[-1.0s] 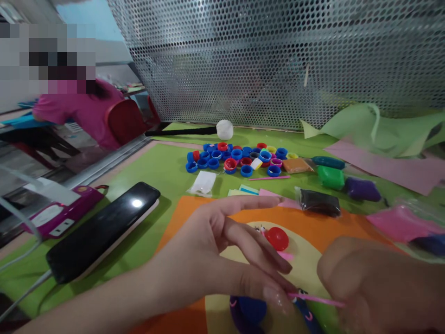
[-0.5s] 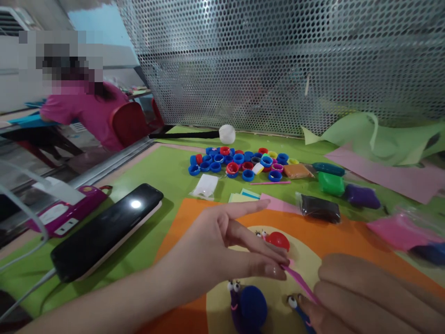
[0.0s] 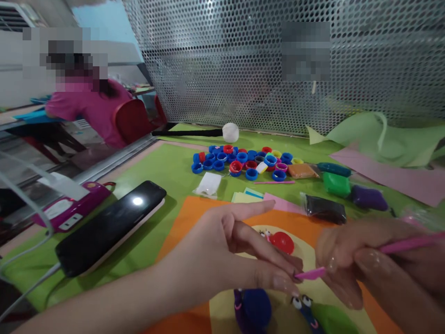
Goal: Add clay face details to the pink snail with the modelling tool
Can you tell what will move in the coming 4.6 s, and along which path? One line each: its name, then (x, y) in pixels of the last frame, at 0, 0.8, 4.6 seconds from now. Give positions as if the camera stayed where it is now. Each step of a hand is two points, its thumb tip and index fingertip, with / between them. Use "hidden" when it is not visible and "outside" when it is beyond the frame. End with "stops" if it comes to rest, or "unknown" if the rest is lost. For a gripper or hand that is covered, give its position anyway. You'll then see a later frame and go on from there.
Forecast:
pink plastic modelling tool: (382, 250) (396, 261) hidden
left hand: (297, 296)/(289, 205) (306, 321)/(298, 216) (296, 305)/(279, 203)
right hand: (353, 245)/(337, 269) (354, 263)/(348, 300) unknown

